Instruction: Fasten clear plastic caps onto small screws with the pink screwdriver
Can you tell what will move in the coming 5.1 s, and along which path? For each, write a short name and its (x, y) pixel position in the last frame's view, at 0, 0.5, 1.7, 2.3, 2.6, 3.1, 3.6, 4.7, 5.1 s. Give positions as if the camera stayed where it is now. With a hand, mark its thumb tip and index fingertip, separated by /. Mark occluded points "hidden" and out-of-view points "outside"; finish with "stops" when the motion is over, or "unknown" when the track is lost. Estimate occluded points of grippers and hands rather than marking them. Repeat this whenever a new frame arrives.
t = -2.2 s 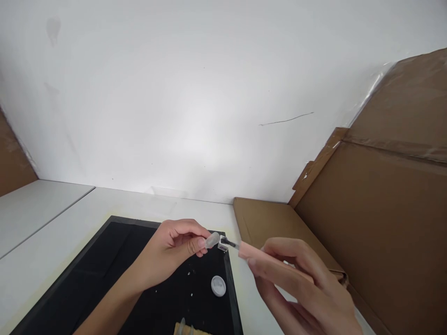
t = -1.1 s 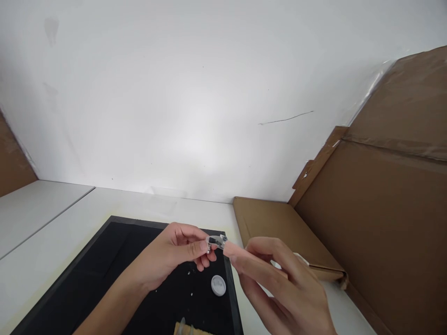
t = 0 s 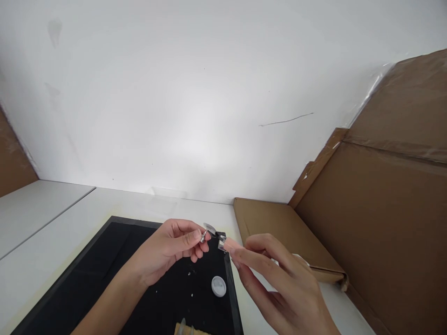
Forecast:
pink-handled brush (screwdriver-like tool): (237, 249) (238, 253) (247, 249) (245, 246) (241, 265) (247, 252) (244, 246) (253, 261) (252, 260)
clear nail tip on small metal stand: (208, 231) (213, 237) (213, 245) (217, 248) (218, 245) (216, 248) (221, 256) (222, 252) (223, 253)
left hand: (207, 229)/(210, 241) (216, 241)/(214, 249) (206, 236)/(214, 247) (205, 241)/(215, 249) (205, 238)/(213, 245) (206, 241)/(214, 247) (210, 247)/(220, 254) stops
right hand: (249, 255)/(229, 249) (251, 259)/(229, 257) (258, 259)/(234, 253) (255, 257)/(233, 248) (257, 270)/(231, 268) (257, 260)/(235, 256) (254, 254)/(232, 248) (245, 256)/(234, 260) (246, 254)/(232, 253)

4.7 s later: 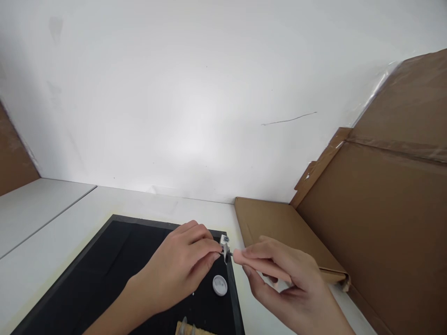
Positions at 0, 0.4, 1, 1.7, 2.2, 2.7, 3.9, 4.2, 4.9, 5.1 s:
pink-handled brush (screwdriver-like tool): (257, 264) (256, 263) (256, 256) (259, 266) (248, 266) (240, 260) (239, 265) (246, 258) (239, 257) (236, 256)
clear nail tip on small metal stand: (225, 254) (226, 255) (225, 256) (205, 238) (207, 239) (208, 237) (209, 234) (208, 235) (208, 241) (209, 241)
left hand: (214, 249)/(224, 255) (214, 250)/(225, 255) (213, 251)/(224, 257) (201, 236)/(205, 241) (202, 237)/(208, 242) (202, 237)/(207, 243) (205, 236)/(209, 241) (205, 235)/(209, 242) (206, 238)/(212, 242) (207, 238)/(213, 241)
right hand: (248, 259)/(238, 263) (249, 257)/(235, 256) (249, 252)/(236, 245) (248, 261)/(241, 248) (238, 263)/(230, 252) (233, 261)/(220, 244) (234, 263)/(215, 243) (248, 260)/(227, 253) (234, 257)/(229, 248) (233, 255)/(227, 247)

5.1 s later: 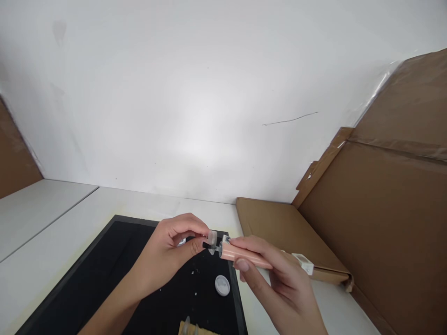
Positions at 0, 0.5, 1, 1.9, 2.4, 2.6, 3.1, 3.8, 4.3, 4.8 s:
pink-handled brush (screwdriver-like tool): (240, 255) (239, 259) (234, 263) (243, 255) (271, 274) (266, 279) (268, 269) (261, 260) (253, 261) (220, 237)
clear nail tip on small metal stand: (212, 240) (213, 244) (213, 245) (215, 246) (213, 245) (216, 246) (219, 258) (219, 250) (221, 253) (179, 205)
left hand: (211, 237)/(217, 240) (211, 240)/(220, 239) (210, 238)/(221, 238) (211, 244)/(218, 247) (209, 240)/(216, 245) (211, 239)/(219, 248) (213, 248)/(221, 258) (210, 243)/(222, 250) (210, 246)/(221, 251) (175, 206)/(179, 209)
right hand: (236, 253)/(230, 246) (238, 250)/(225, 264) (237, 248)/(256, 291) (241, 256)/(235, 249) (256, 268)/(256, 264) (256, 272)/(253, 274) (256, 265)/(247, 259) (252, 258)/(238, 252) (247, 258)/(234, 249) (213, 235)/(211, 239)

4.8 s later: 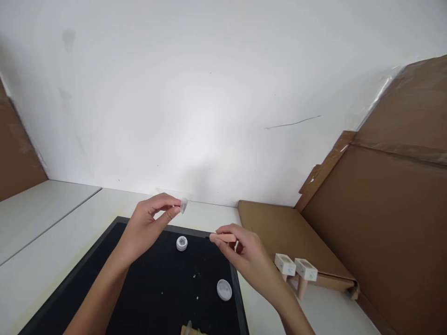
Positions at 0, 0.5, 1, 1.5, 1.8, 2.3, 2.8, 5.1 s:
pink-handled brush (screwdriver-like tool): (223, 238) (194, 232) (177, 227) (230, 204) (246, 217) (258, 226) (251, 234) (270, 272)
clear nail tip on small metal stand: (183, 206) (156, 183) (162, 186) (180, 201) (203, 222) (205, 227) (208, 230) (201, 229)
small white jar of silver pieces: (182, 243) (182, 243) (176, 242) (214, 221) (222, 230) (220, 234) (221, 238) (218, 238)
left hand: (179, 207)/(183, 210) (159, 184)/(160, 190) (164, 189)/(165, 192) (184, 202)/(187, 203) (208, 227)/(212, 230) (210, 232)/(213, 235) (212, 235)/(216, 237) (207, 237)/(206, 242)
right hand: (216, 236)/(214, 240) (186, 239)/(185, 230) (170, 238)/(171, 228) (212, 225)/(217, 209) (226, 237)/(231, 220) (253, 244)/(241, 235) (248, 239)/(232, 233) (257, 277)/(248, 247)

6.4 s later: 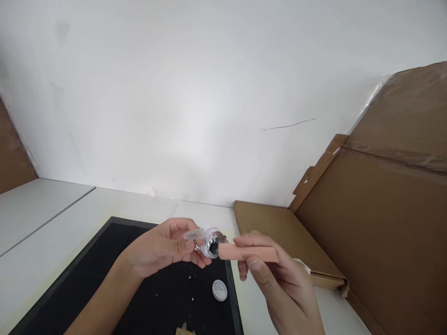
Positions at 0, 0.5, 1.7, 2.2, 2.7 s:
pink-handled brush (screwdriver-like tool): (244, 252) (255, 249) hidden hidden (267, 295)
clear nail tip on small metal stand: (193, 237) (193, 238) (210, 256) (209, 261) (211, 251)
small white jar of silver pieces: (211, 243) (211, 243) (218, 244) (220, 249) (217, 241)
left hand: (198, 245)/(199, 246) (196, 244)/(199, 247) (215, 261)/(214, 262) (214, 268)/(211, 267) (217, 257)/(213, 260)
right hand: (248, 253)/(232, 247) (264, 249)/(243, 238) unknown

